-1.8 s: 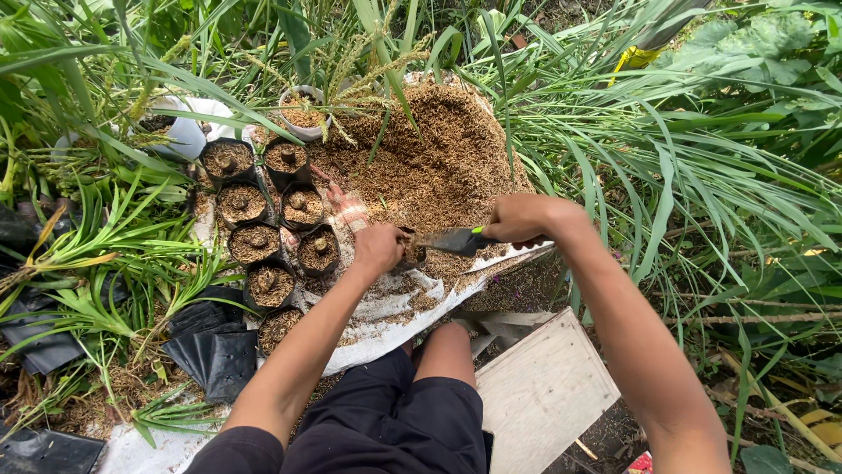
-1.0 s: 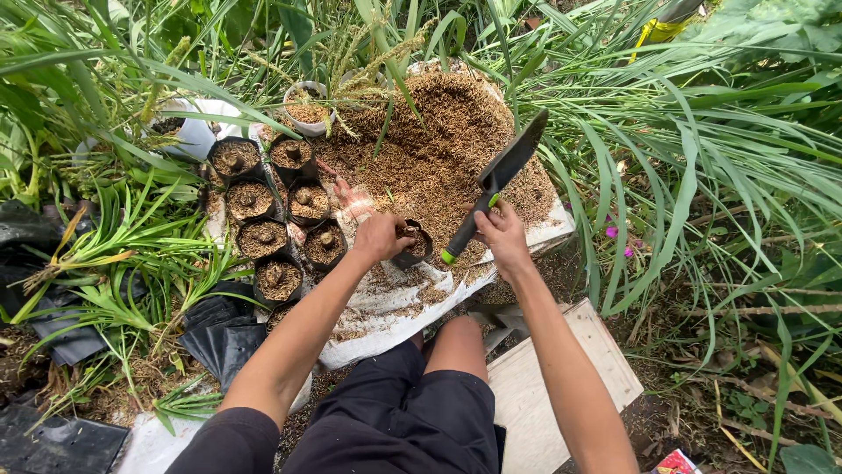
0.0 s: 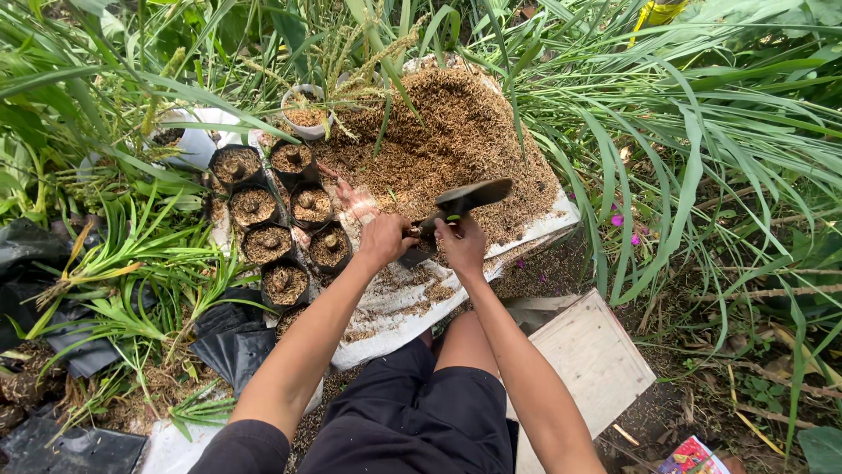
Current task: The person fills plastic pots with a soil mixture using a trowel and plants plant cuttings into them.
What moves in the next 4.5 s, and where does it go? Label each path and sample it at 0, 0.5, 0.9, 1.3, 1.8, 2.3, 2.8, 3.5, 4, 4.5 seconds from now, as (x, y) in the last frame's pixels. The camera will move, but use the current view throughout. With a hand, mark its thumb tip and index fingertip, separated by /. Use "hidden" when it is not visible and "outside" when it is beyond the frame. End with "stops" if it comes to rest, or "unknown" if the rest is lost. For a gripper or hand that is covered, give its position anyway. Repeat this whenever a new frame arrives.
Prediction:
black trowel with green-accented handle: (458, 203) (430, 184) (477, 229) (443, 245) (444, 232) (455, 221) (427, 181) (442, 256) (444, 227) (459, 219)
right hand: (433, 222)/(441, 214) (411, 211)/(417, 207) (452, 240)/(460, 235) (421, 255)/(430, 239) (429, 247)/(435, 235) (438, 232)/(445, 225) (415, 209)/(420, 201) (421, 261)/(432, 246) (428, 246)/(433, 239) (438, 230)/(443, 223)

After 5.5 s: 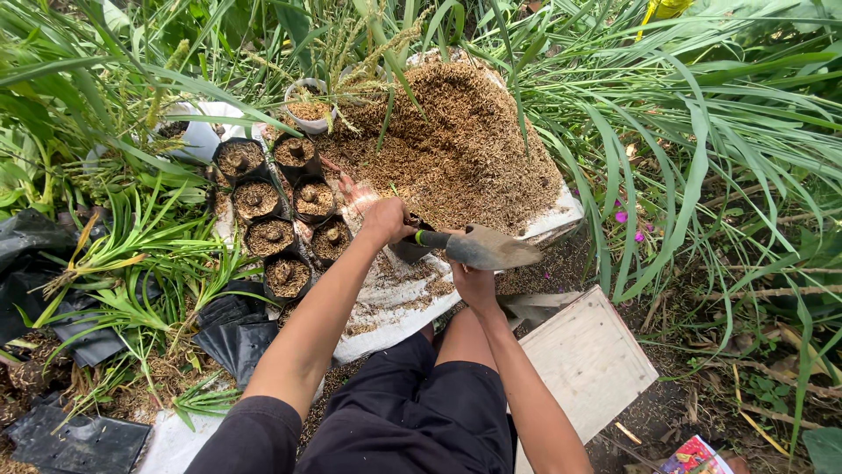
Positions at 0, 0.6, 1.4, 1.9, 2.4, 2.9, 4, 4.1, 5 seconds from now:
black trowel with green-accented handle: (471, 246) (432, 256) (452, 215) (448, 173) (455, 241) (431, 239) (440, 186) (454, 178) (403, 203)
right hand: (450, 247)/(448, 239) (420, 244)/(426, 236) (436, 227)/(439, 219) (430, 201)/(434, 197) (432, 248)/(437, 240) (424, 250)/(426, 240) (421, 209)/(426, 198) (432, 201)/(439, 187) (422, 199)/(424, 214)

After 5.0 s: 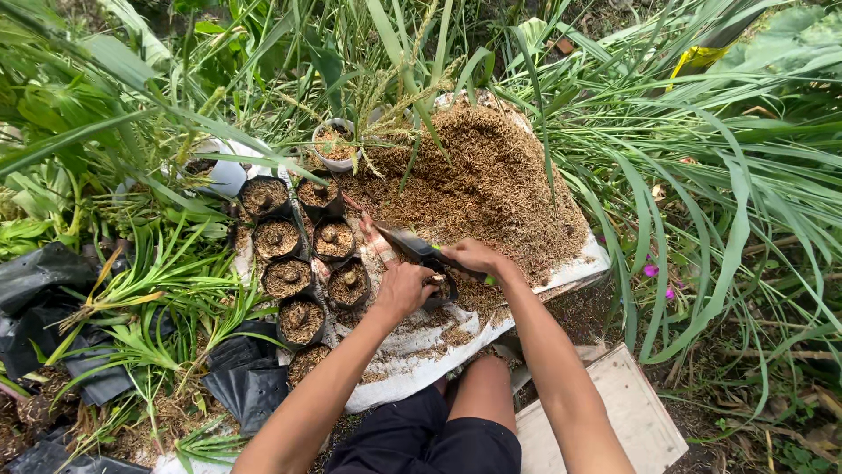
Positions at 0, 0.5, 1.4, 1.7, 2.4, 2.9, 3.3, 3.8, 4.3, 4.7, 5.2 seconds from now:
black trowel with green-accented handle: (424, 250) (438, 225) (446, 265) (458, 238) (470, 242) (504, 286) (500, 303) (485, 291) (483, 279) (511, 275) (530, 228)
right hand: (443, 248)/(444, 262) (451, 236)/(455, 251) (468, 273)/(476, 295) (477, 254)/(485, 274) (488, 254)/(499, 257) (528, 302)/(534, 296) (520, 307)/(539, 316) (491, 279)/(519, 283) (499, 264)/(531, 279) (539, 276)/(543, 301) (496, 263)/(503, 253)

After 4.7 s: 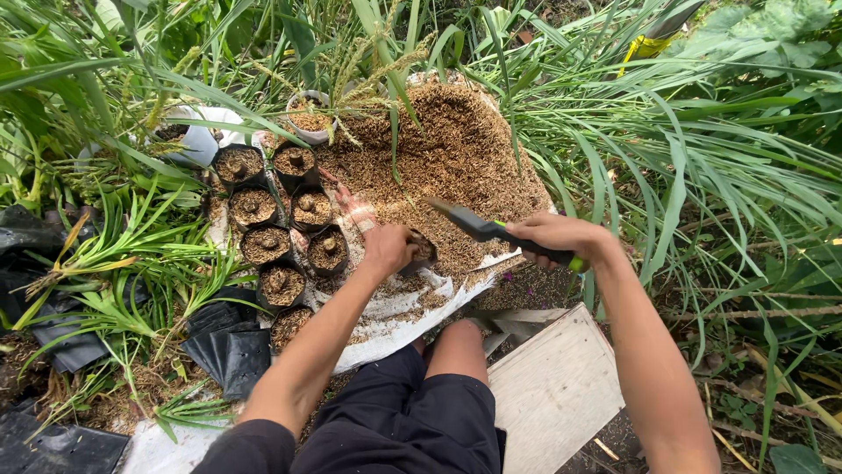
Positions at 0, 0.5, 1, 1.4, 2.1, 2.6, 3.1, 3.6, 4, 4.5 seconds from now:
black trowel with green-accented handle: (484, 229) (500, 189) (459, 229) (468, 207) (449, 190) (477, 252) (430, 289) (436, 250) (457, 238) (452, 212)
left hand: (415, 253)/(410, 246) (410, 252)/(402, 249) (421, 242)/(413, 248) (420, 240)/(406, 241) (419, 241)/(388, 239) (402, 228)/(390, 220) (404, 232)/(388, 219) (408, 239)/(381, 222) (411, 244)/(382, 224) (413, 247)/(383, 226)
right hand: (509, 228)/(513, 252) (470, 221)/(476, 214) (435, 244)/(444, 229) (440, 229)/(448, 218) (431, 217)/(438, 205) (439, 259)/(456, 239) (434, 278)/(431, 268) (418, 263)/(417, 261) (431, 252)/(440, 246) (429, 230)/(438, 224)

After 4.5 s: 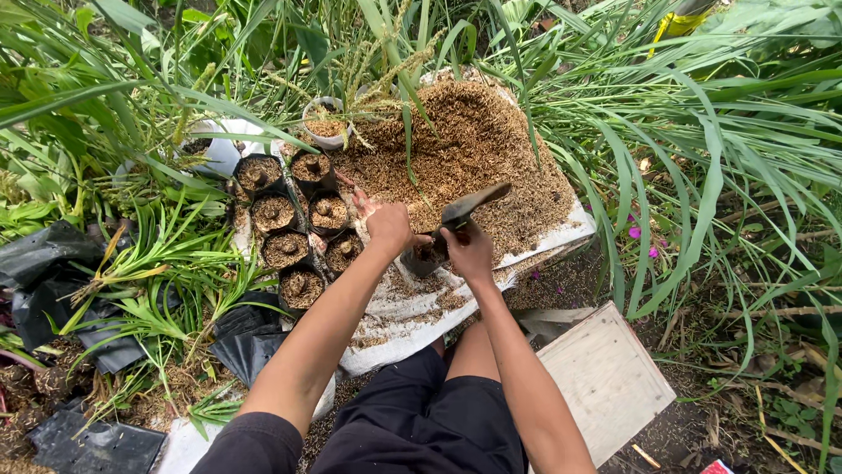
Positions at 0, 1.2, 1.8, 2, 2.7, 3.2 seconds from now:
black trowel with green-accented handle: (462, 209) (459, 269) (462, 231) (470, 235) (453, 195) (471, 188)
right hand: (438, 229)/(448, 222) (436, 257)/(445, 255) (440, 254)/(445, 249) (446, 250)/(453, 248) (430, 223)/(438, 218) (444, 215)/(450, 214)

